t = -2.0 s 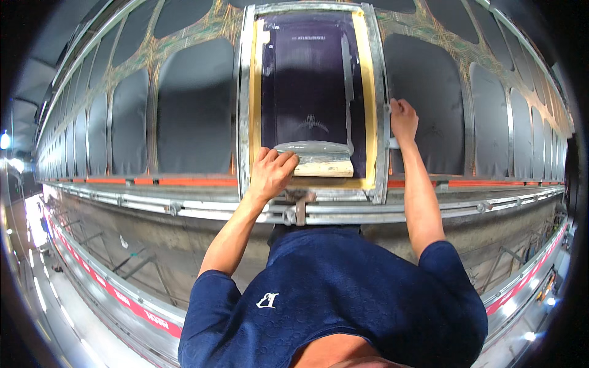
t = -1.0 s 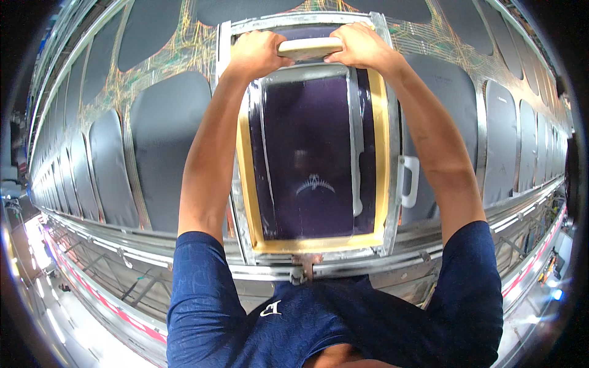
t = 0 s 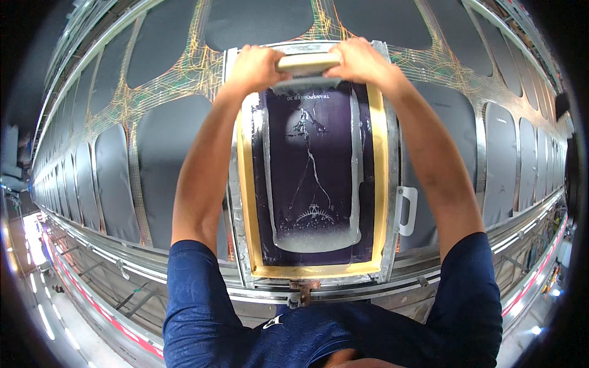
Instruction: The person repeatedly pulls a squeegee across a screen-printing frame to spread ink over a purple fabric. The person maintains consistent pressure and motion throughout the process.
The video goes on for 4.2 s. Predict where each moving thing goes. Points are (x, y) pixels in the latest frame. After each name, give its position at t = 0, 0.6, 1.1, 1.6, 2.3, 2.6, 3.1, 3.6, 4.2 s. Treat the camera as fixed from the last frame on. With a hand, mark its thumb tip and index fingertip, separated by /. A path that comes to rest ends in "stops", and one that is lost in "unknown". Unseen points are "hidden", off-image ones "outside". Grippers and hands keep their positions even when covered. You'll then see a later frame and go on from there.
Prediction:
wooden-handled squeegee: (307, 63) (321, 161) (320, 242) (287, 244) (202, 258) (190, 190) (180, 94) (188, 145) (181, 164)
metal screen-printing frame with purple mesh: (312, 160) (312, 160) (317, 160) (283, 159) (204, 165) (206, 170) stops
left hand: (290, 79)/(280, 68) (301, 173)/(294, 161) (291, 246)/(293, 241) (259, 251)/(258, 243) (182, 260)/(183, 252) (173, 196)/(173, 185) (168, 109)/(166, 101) (177, 157)/(172, 147) (170, 170)/(165, 163)
right hand: (329, 77)/(333, 62) (340, 167)/(346, 154) (401, 176)/(410, 173) (375, 177)/(380, 176) (267, 173)/(274, 170) (264, 172)/(276, 167) (188, 103)/(195, 83) (199, 152)/(206, 138) (194, 168)/(198, 156)

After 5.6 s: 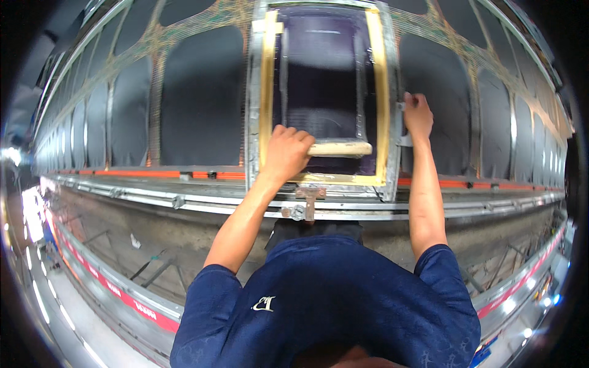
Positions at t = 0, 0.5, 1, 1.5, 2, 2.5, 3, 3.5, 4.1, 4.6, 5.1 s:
wooden-handled squeegee: (331, 149) (281, 144) (202, 178) (209, 64) (214, 19) (207, 106) (205, 79) (216, 18) (204, 144) (207, 149) (142, 156)
metal screen-printing frame with purple mesh: (324, 92) (285, 81) (221, 90) (216, 94) (216, 94) (216, 94) (216, 94) (216, 94) (216, 94) (236, 91) (167, 95)
left hand: (305, 153)/(312, 143) (252, 152)/(256, 140) (184, 177)/(185, 169) (189, 74)/(192, 67) (202, 31)/(203, 21) (193, 114)/(191, 106) (192, 86)/(191, 79) (204, 30)/(204, 20) (188, 146)/(189, 137) (189, 153)/(192, 145) (134, 165)/(133, 156)
right hand: (406, 95)/(412, 97) (367, 81)/(373, 85) (281, 82)/(290, 87) (252, 59)/(264, 51) (225, 23)/(232, 13) (223, 109)/(225, 99) (220, 81)/(225, 71) (227, 22)/(232, 12) (216, 147)/(219, 134) (289, 84)/(302, 86) (198, 89)/(208, 91)

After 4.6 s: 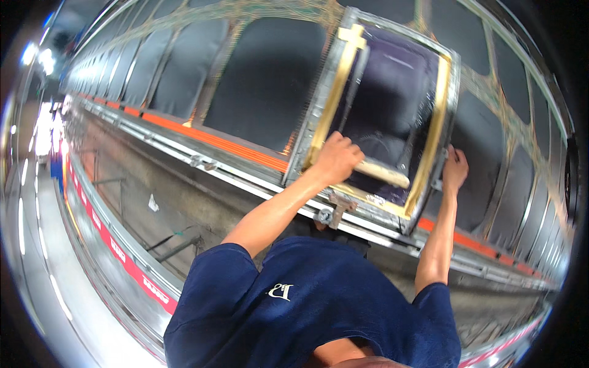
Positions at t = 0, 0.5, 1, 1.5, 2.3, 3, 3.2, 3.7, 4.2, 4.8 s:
wooden-handled squeegee: (374, 171) (280, 141) (253, 140) (291, 32) (272, 88) (297, 19) (303, 11) (281, 65) (257, 128) (206, 107)
metal screen-printing frame with purple mesh: (383, 115) (305, 80) (286, 83) (280, 83) (280, 83) (280, 83) (280, 83) (280, 83) (284, 84) (241, 67)
left hand: (346, 164)/(356, 158) (255, 144)/(263, 134) (233, 137)/(238, 130) (274, 32)/(275, 28) (254, 90)/(255, 84) (281, 26)/(283, 19) (287, 19)/(289, 10) (265, 67)/(264, 61) (240, 129)/(242, 121) (192, 113)/(195, 104)
right hand: (452, 146)/(454, 149) (379, 103)/(382, 109) (348, 98)/(353, 102) (309, 31)/(323, 23) (282, 97)/(291, 89) (306, 29)/(317, 24) (311, 19)/(319, 14) (289, 73)/(298, 64) (339, 92)/(350, 96) (288, 67)/(298, 73)

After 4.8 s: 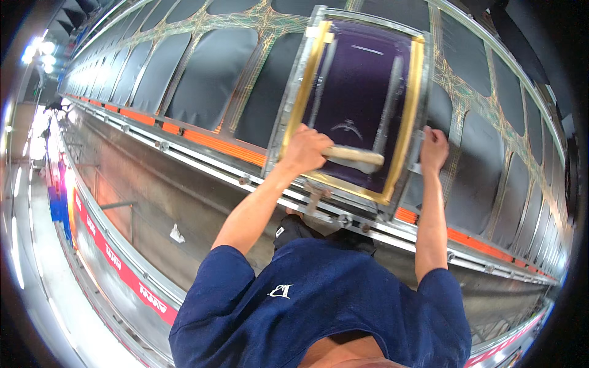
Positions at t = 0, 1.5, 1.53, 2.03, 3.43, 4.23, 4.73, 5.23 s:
wooden-handled squeegee: (346, 155) (328, 35) (327, 38) (290, 141) (299, 121) (269, 136) (190, 133) (217, 72)
metal screen-printing frame with purple mesh: (356, 106) (307, 97) (307, 97) (307, 97) (307, 97) (298, 90) (224, 78) (224, 79)
left hand: (322, 158)/(330, 148) (315, 41)/(315, 33) (314, 43)/(314, 34) (275, 138)/(276, 132) (281, 121)/(281, 115) (250, 137)/(255, 129) (177, 135)/(180, 127) (205, 72)/(208, 68)
right hand: (428, 129)/(430, 134) (337, 47)/(343, 43) (336, 49)/(343, 45) (305, 148)/(306, 139) (310, 131)/(317, 124) (365, 101)/(370, 111) (268, 80)/(273, 87) (269, 88)/(276, 92)

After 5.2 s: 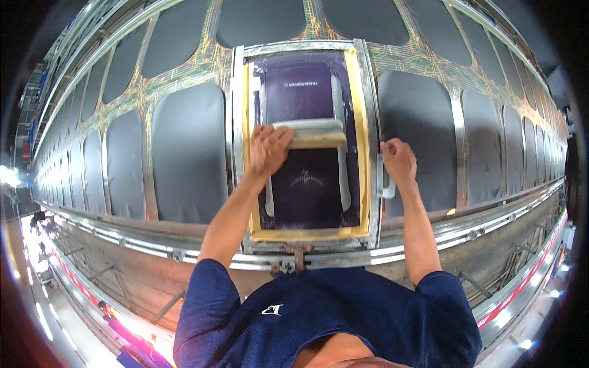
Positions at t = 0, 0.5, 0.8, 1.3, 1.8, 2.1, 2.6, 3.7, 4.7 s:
wooden-handled squeegee: (308, 138) (306, 57) (310, 86) (316, 200) (304, 54) (305, 56) (316, 197) (199, 220) (188, 86)
metal screen-printing frame with purple mesh: (305, 144) (305, 144) (305, 144) (305, 144) (305, 144) (305, 144) (305, 144) (206, 145) (202, 153)
left hand: (282, 142)/(289, 136) (289, 69)/(287, 55) (293, 96)/(289, 85) (295, 202)/(294, 195) (287, 65)/(283, 52) (289, 67)/(287, 54) (297, 200)/(295, 196) (185, 226)/(184, 219) (178, 97)/(177, 89)
right hand: (383, 145)/(389, 146) (320, 65)/(325, 56) (324, 93)/(329, 86) (333, 202)/(335, 195) (320, 62)/(322, 51) (321, 66)/(324, 58) (332, 200)/(337, 190) (268, 141)/(275, 143) (193, 94)/(199, 78)

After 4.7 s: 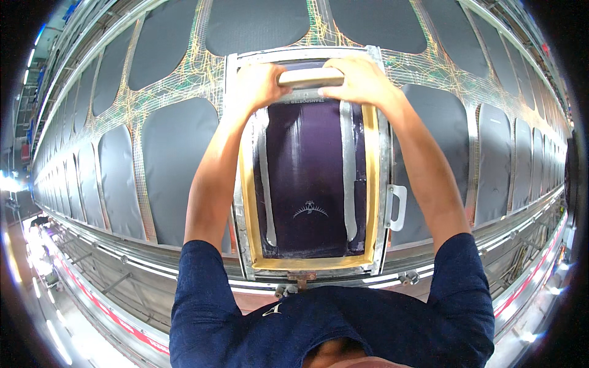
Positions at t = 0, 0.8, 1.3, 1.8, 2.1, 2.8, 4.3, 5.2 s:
wooden-handled squeegee: (309, 78) (317, 232) (315, 101) (310, 64) (317, 128) (319, 241) (178, 110) (193, 235)
metal screen-printing frame with purple mesh: (309, 166) (309, 166) (309, 166) (309, 166) (309, 166) (311, 156) (199, 172) (199, 172)
left hand: (287, 90)/(282, 78) (294, 235)/(296, 228) (294, 115)/(290, 100) (291, 78)/(285, 64) (297, 138)/(293, 127) (292, 244)/(295, 237) (164, 121)/(164, 110) (182, 233)/(178, 232)
right hand: (326, 92)/(328, 71) (337, 232)/(337, 227) (335, 115)/(338, 102) (328, 78)/(328, 63) (334, 137)/(338, 128) (397, 165)/(401, 168) (174, 118)/(185, 95) (208, 237)/(206, 231)

